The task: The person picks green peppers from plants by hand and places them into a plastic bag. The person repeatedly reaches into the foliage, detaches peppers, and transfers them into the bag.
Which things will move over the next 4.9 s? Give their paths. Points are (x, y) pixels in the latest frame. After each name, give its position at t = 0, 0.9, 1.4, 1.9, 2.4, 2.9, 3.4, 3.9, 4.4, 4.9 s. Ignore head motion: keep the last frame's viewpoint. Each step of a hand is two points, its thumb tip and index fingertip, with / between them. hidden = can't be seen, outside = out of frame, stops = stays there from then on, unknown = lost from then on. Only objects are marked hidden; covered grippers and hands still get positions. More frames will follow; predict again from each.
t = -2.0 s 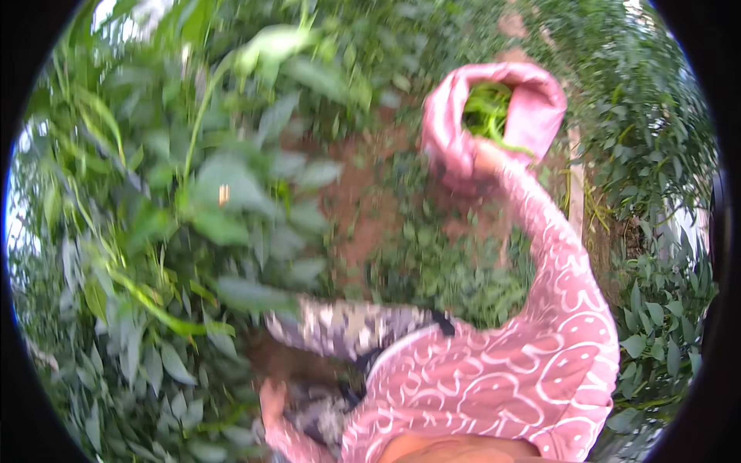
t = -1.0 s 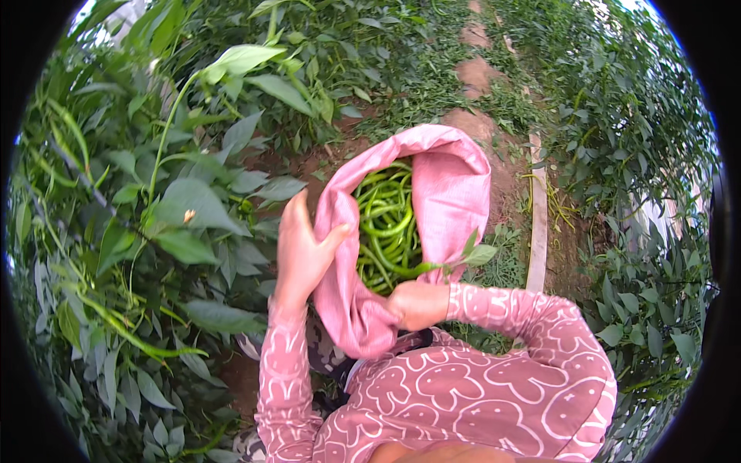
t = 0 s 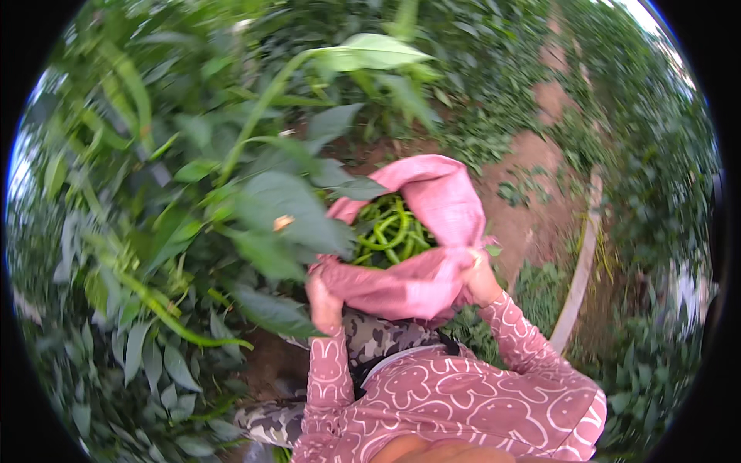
pink cloth sack of peppers: (403, 241) (416, 275) (391, 251) stops
left hand: (322, 251)/(324, 238) (370, 304)/(361, 296) (258, 339)/(259, 337) (167, 302)/(158, 297) (123, 391)/(121, 390) (165, 362)/(164, 356) (156, 302)/(154, 301) (159, 298)/(166, 292) (270, 368)/(273, 367) (240, 299)/(248, 302)
right hand: (451, 264)/(442, 247) (465, 304)/(458, 295) (282, 403)/(276, 403) (168, 265)/(166, 259) (194, 214)/(194, 203) (191, 219)/(189, 210) (185, 220)/(181, 213) (185, 212)/(184, 206) stops

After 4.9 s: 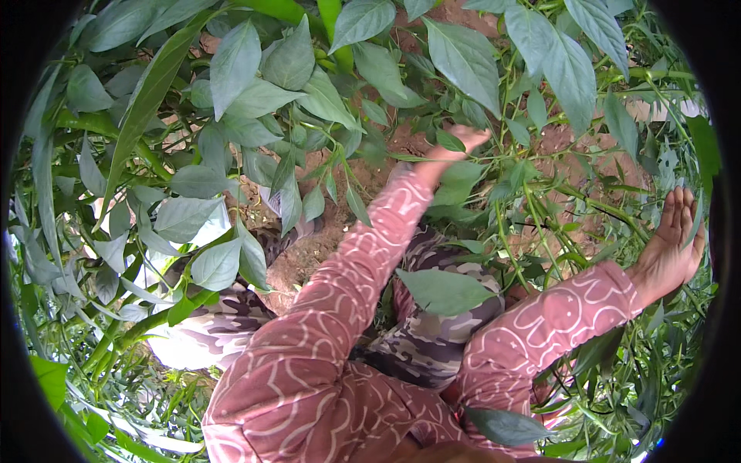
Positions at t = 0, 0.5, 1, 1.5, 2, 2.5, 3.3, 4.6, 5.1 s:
left hand: (488, 138)/(473, 138) (486, 129)/(491, 131) (442, 120)/(446, 115) (436, 109)/(439, 112) outside (468, 20)/(476, 32) (425, 139)/(438, 130) unknown
right hand: (689, 212)/(690, 199) (687, 208)/(690, 200) (683, 201)/(689, 195) (681, 188)/(685, 182) (495, 165)/(493, 126) (488, 176)/(476, 147) (491, 183)/(487, 175) unknown

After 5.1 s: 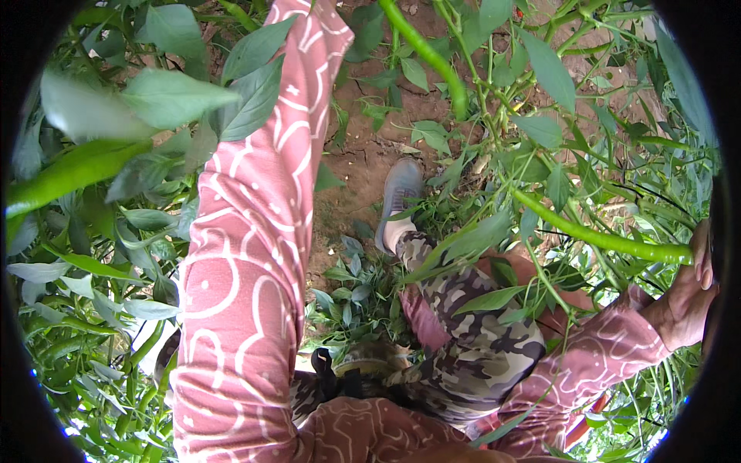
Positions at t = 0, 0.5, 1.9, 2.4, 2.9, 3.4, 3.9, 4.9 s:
bunch of long green peppers: hidden (600, 267) (617, 275) (618, 251) (634, 259) (649, 208) (639, 230) (639, 238)
slender green pepper: hidden hidden (270, 138) (274, 141) (473, 253) (644, 197) hidden hidden

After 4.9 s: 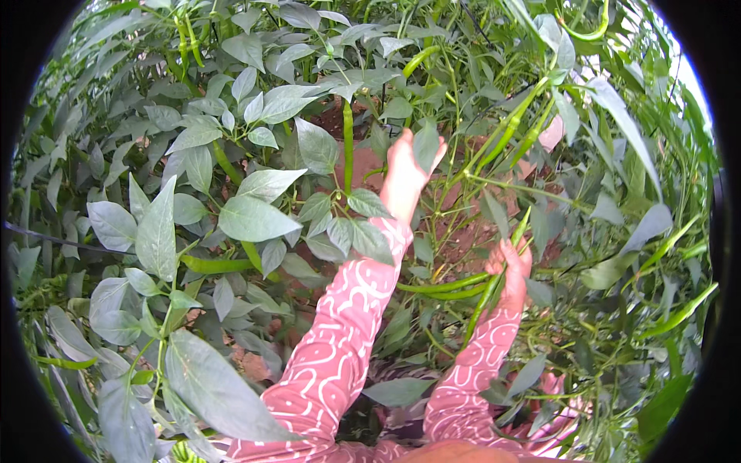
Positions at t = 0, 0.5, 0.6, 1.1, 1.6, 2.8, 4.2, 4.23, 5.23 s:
curved green pepper: (419, 59) (419, 59) (419, 59) (419, 59) (419, 59) (419, 59) (427, 106) (433, 121) (466, 240)
left hand: (414, 128)/(430, 129) (426, 130)/(427, 136) (427, 134)/(424, 142) (458, 117)/(464, 127) (482, 135)/(487, 138) (376, 278)/(376, 269) (449, 72)/(447, 70) (453, 76)/(449, 69) (384, 87)/(385, 85)

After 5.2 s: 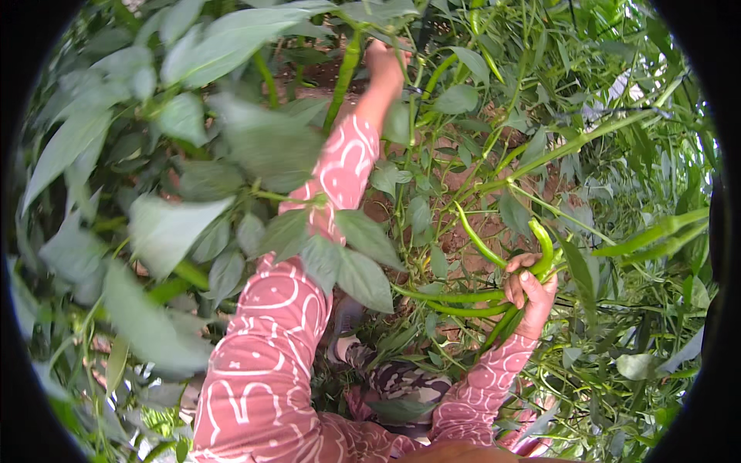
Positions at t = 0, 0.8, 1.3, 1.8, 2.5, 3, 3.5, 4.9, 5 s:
bunch of long green peppers: (500, 295) (490, 303) (503, 299) (499, 296) (504, 297) (510, 300) (514, 290) outside hidden
curved green pepper: (492, 255) (490, 255) (489, 256) (486, 252) (487, 255) (496, 256) (514, 253) outside hidden
pair of long green peppers: hidden hidden hidden hidden hidden hidden (350, 218) outside outside
left hand: (403, 47)/(404, 44) (433, 21)/(440, 16) (432, 40)/(433, 34) (448, 90)/(458, 86) (405, 28)/(401, 27) (388, 136)/(395, 127) (366, 136)/(356, 139) outside unknown
right hand: (525, 272)/(527, 260) (521, 277)/(526, 263) (520, 279)/(523, 270) (518, 277)/(522, 268) (523, 278)/(525, 268) (533, 279)/(536, 269) (546, 257)/(540, 245) unknown

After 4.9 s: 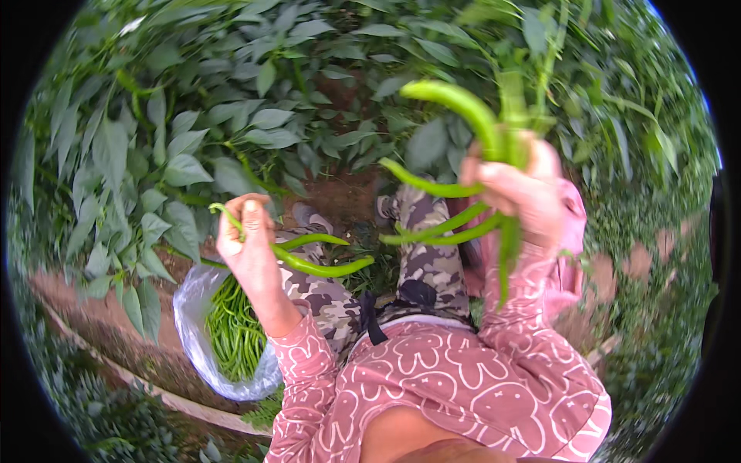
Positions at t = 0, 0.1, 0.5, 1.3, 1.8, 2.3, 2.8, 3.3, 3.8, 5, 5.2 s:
bunch of long green peppers: (484, 191) (588, 239) (640, 251) (322, 224) (301, 134) (291, 128) (306, 134) (274, 141) (246, 160) (319, 231) (319, 234)
pair of long green peppers: (301, 257) (312, 255) (317, 239) hidden hidden hidden hidden hidden hidden hidden hidden
straight green pepper: hidden hidden hidden hidden hidden hidden hidden hidden (302, 78) (381, 221) (384, 222)
left hand: (250, 197)/(259, 198) (244, 191)/(254, 195) (269, 174)/(259, 174) (274, 197)/(245, 176) (326, 130)/(316, 123) (307, 128)/(304, 122) (324, 142)/(319, 128) (287, 144)/(289, 132) (245, 158)/(247, 127) (325, 245)/(332, 223) (330, 250)/(328, 235)
right hand: (495, 169)/(490, 150) (632, 228)/(626, 202) (629, 239)/(637, 227) (283, 184)/(294, 171) (313, 62)/(319, 52) (303, 44)/(305, 39) (319, 15)/(318, 8) (288, 67)/(295, 67) (295, 7)/(289, 11) (366, 182)/(370, 183) (383, 184)/(384, 181)

